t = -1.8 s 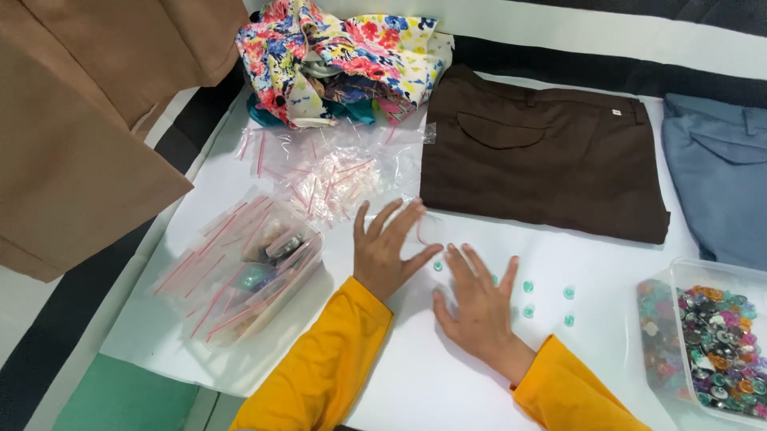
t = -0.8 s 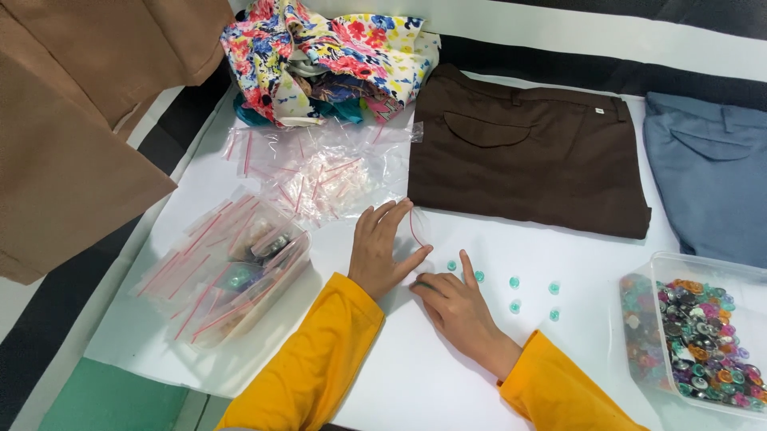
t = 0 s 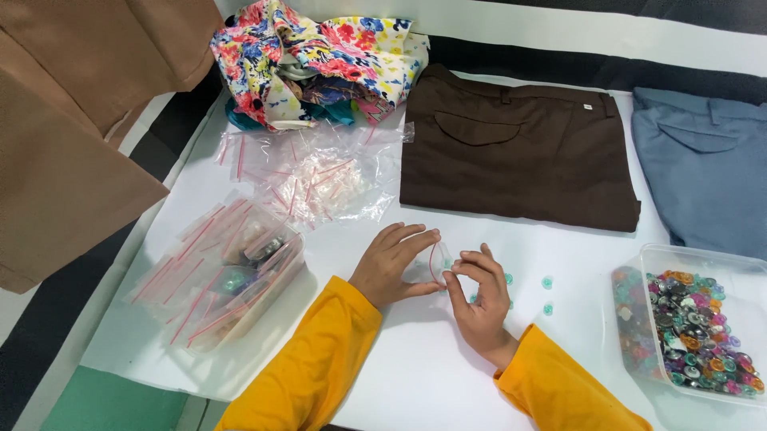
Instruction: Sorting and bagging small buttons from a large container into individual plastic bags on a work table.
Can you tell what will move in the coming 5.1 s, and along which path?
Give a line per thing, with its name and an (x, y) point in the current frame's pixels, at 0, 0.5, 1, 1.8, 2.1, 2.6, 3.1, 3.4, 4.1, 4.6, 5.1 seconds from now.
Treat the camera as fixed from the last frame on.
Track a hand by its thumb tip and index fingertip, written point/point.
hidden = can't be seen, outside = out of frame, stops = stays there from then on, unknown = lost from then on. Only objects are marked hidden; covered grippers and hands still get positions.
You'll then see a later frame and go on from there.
small clear zip bag: (428, 265) (415, 253) (397, 243) (443, 305) (449, 304) (442, 269) (429, 240) (438, 250) (460, 318) (448, 305) (446, 251)
teal button: (445, 262) (417, 258) (407, 257) hidden hidden hidden hidden hidden hidden hidden hidden
left hand: (444, 284)/(435, 240) (413, 240)/(412, 210) (371, 213)/(400, 202) (438, 298)/(474, 313) (458, 294)/(485, 313) (433, 226)/(473, 245) (411, 203)/(445, 207) (426, 215)/(459, 222) (451, 326)/(475, 331) (454, 290)/(485, 316) (433, 217)/(463, 221)
right hand: (449, 275)/(455, 267) (457, 275)/(453, 264) (445, 307)/(424, 278) (488, 314)/(486, 309) (484, 308)/(480, 294) (487, 291)/(500, 263) (474, 315)/(452, 285) (472, 293)/(469, 285) (471, 328)/(471, 318) (487, 328)/(475, 302) (491, 310)/(476, 274)

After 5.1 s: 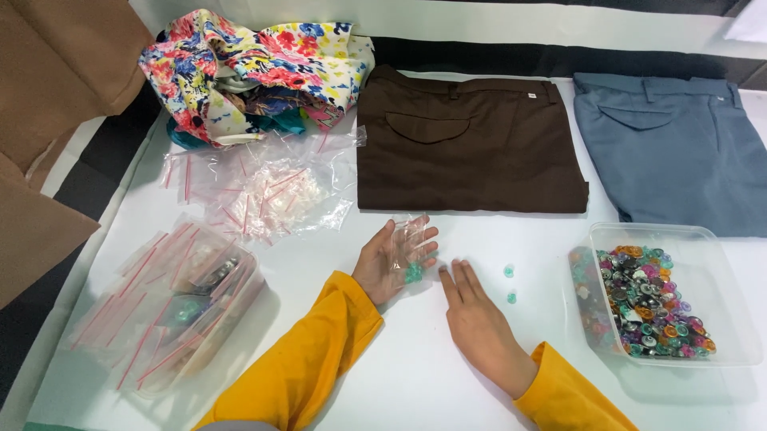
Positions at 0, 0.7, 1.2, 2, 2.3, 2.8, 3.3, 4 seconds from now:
small clear zip bag: (410, 251) (441, 297) (439, 307) (420, 261) (425, 265) (427, 268) (436, 282) (441, 306)
left hand: (392, 219)/(425, 219) (446, 298)/(475, 282) (444, 309)/(470, 297) (406, 229)/(439, 229) (413, 236)/(446, 237) (416, 240)/(448, 243) (431, 257)/(464, 258) (452, 289)/(473, 293)
right hand: (461, 304)/(443, 270) (477, 298)/(483, 287) (456, 300)/(454, 284) (478, 304)/(457, 276) (475, 302)/(454, 291) (481, 312)/(485, 291) (490, 304)/(490, 297) (451, 281)/(453, 275)

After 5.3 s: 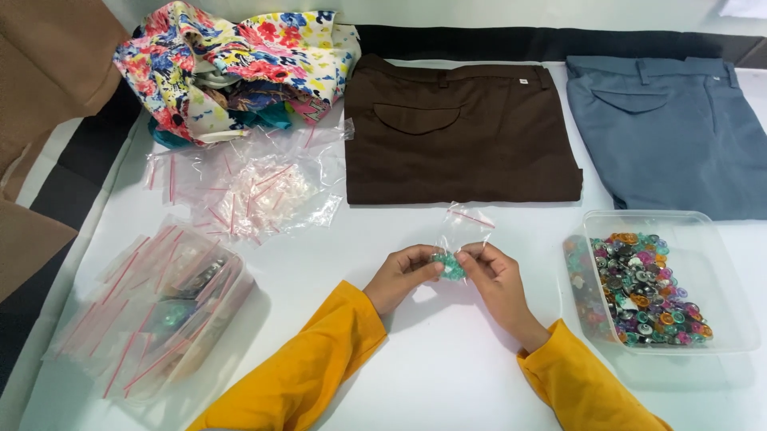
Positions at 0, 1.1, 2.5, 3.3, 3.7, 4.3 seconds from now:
small clear zip bag: (459, 243) (453, 244) (437, 249) stops
left hand: (443, 267)/(448, 255) (445, 268)/(446, 254) (439, 271)/(437, 271) (443, 272)/(441, 265) (444, 272)/(442, 262) (447, 283)/(446, 262)
right hand: (461, 253)/(456, 256) (454, 265)/(449, 249) (452, 273)/(443, 260) (451, 281)/(445, 258) (460, 266)/(451, 251) (460, 267)/(454, 252)

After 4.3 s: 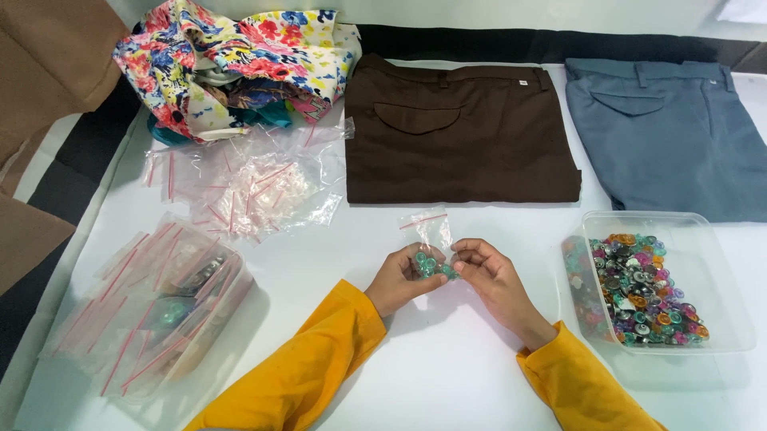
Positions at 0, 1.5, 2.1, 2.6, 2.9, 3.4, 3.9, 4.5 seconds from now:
small clear zip bag: (429, 245) (462, 252) (456, 253) (459, 255) (461, 255) (464, 259) stops
left hand: (444, 280)/(444, 259) (439, 266)/(438, 250) (449, 283)/(446, 261) (448, 284)/(446, 261) (445, 271)/(446, 264) (445, 270)/(442, 256) (444, 288)/(441, 267) (446, 278)/(436, 262)
right hand: (458, 264)/(452, 249) (452, 263)/(448, 257) (456, 261)/(447, 263) (457, 265)/(454, 254) (459, 266)/(455, 254) (450, 271)/(446, 257) (444, 277)/(441, 265) (454, 268)/(450, 257)

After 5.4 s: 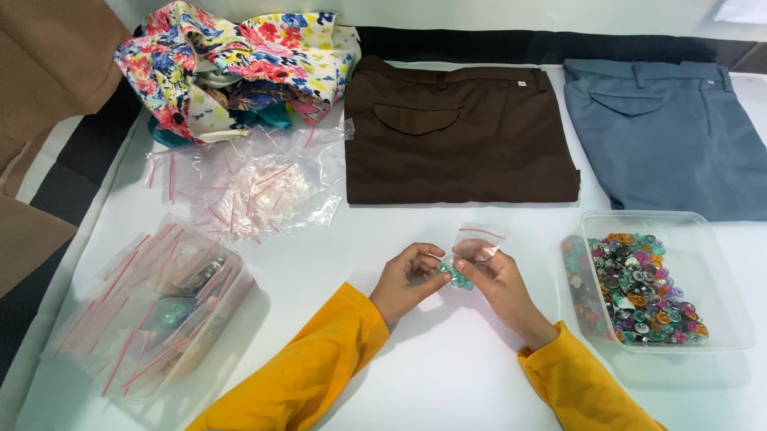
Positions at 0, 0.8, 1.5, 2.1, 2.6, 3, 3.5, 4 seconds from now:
small clear zip bag: (469, 256) (469, 253) (458, 248) (451, 252) (454, 254) (450, 254) (446, 276) (446, 282)
left hand: (448, 277)/(441, 255) (449, 278)/(443, 252) (449, 274)/(447, 257) (451, 281)/(446, 260) (449, 279)/(449, 267) (444, 268)/(442, 252) (435, 263)/(433, 256) (428, 253)/(429, 260)
right hand: (459, 263)/(455, 252) (455, 265)/(457, 254) (452, 267)/(450, 257) (452, 268)/(448, 260) (453, 268)/(451, 259) (458, 266)/(453, 260) (460, 255)/(448, 263) (463, 253)/(446, 266)

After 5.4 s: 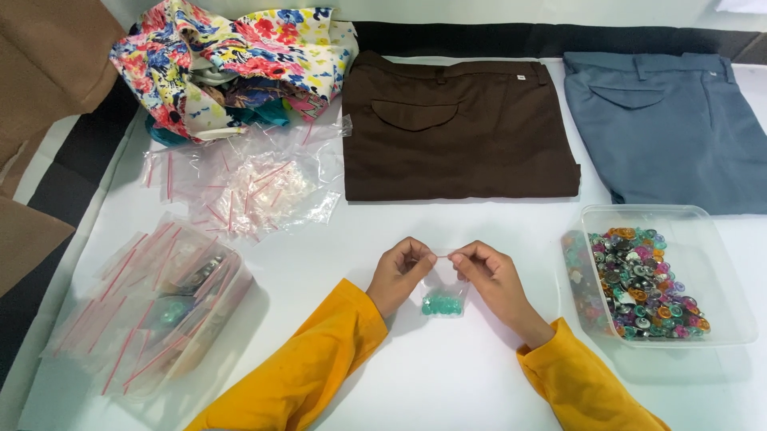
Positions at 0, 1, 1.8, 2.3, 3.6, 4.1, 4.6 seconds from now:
small clear zip bag: (443, 285) (448, 284) (284, 329) (177, 311) (178, 321) (181, 319) (188, 317)
left hand: (434, 256)/(431, 259) (442, 262)/(437, 262) (271, 361)/(252, 337) (165, 341)/(152, 322) (163, 327)/(161, 320) (162, 325)/(162, 314) (181, 316)/(179, 308)
right hand: (456, 256)/(450, 264) (443, 275)/(439, 268) (298, 323)/(274, 309) (193, 301)/(155, 305) (214, 331)/(203, 318) (214, 321)/(205, 312) (208, 309)/(206, 305)

